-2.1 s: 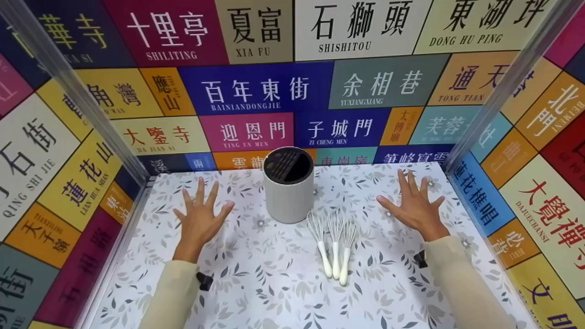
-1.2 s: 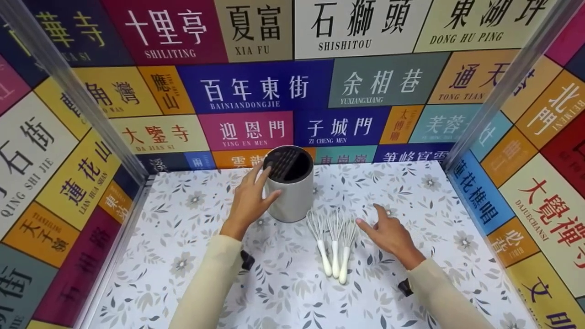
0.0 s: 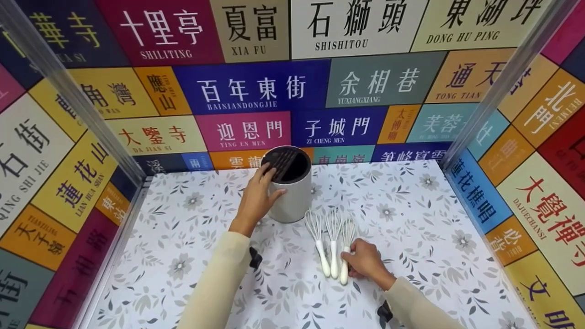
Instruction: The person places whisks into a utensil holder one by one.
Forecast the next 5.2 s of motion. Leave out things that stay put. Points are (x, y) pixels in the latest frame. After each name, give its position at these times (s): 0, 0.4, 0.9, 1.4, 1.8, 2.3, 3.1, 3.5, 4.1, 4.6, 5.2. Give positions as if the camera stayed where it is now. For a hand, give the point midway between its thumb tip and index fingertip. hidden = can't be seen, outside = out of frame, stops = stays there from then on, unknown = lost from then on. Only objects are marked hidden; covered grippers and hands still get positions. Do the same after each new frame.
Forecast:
white wire whisk: (346, 248) (346, 243) (340, 224) (331, 198) (326, 174) (316, 144) (304, 141) (306, 151) (302, 157) (301, 161) (301, 163)
right hand: (351, 248) (351, 242) (345, 221) (335, 197) (331, 174) (321, 146) (309, 141) (311, 148) (310, 154) (312, 155) (328, 144)

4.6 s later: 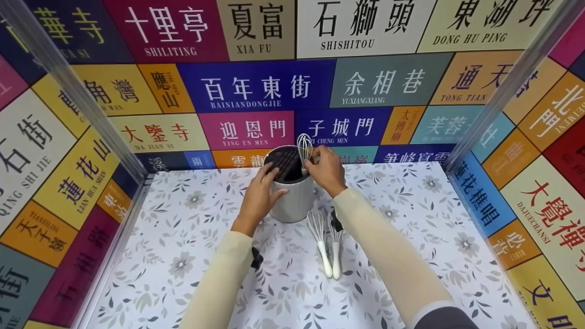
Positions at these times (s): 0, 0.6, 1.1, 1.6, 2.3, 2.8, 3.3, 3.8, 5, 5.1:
white wire whisk: (335, 243) (335, 243) (335, 243) (335, 243) (335, 243) (336, 243) (336, 243) (335, 239) (331, 209) (331, 205)
right hand: (316, 155) (332, 144) (345, 166) (349, 203) (345, 227) (340, 238) (341, 239) (340, 233) (335, 204) (335, 200)

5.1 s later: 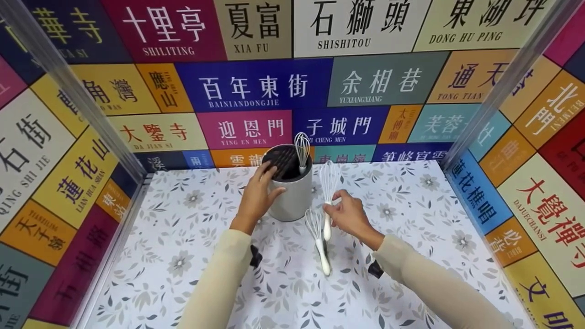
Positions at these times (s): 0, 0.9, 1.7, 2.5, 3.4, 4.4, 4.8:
white wire whisk: (328, 203) (319, 160) (308, 136) (307, 149) (304, 158) stops
right hand: (332, 198) (324, 157) (313, 135) (313, 147) (312, 157) (332, 161) (336, 185)

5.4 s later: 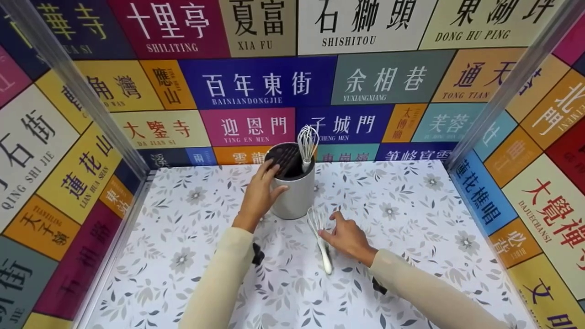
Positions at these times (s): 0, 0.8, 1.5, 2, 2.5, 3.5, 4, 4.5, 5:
white wire whisk: (321, 240) (321, 240) (322, 238) (323, 226) (324, 199) (302, 141) (294, 147) (295, 156) (295, 162)
right hand: (330, 221) (326, 240) (327, 237) (327, 226) (327, 201) (306, 144) (299, 148) (300, 156) (300, 161)

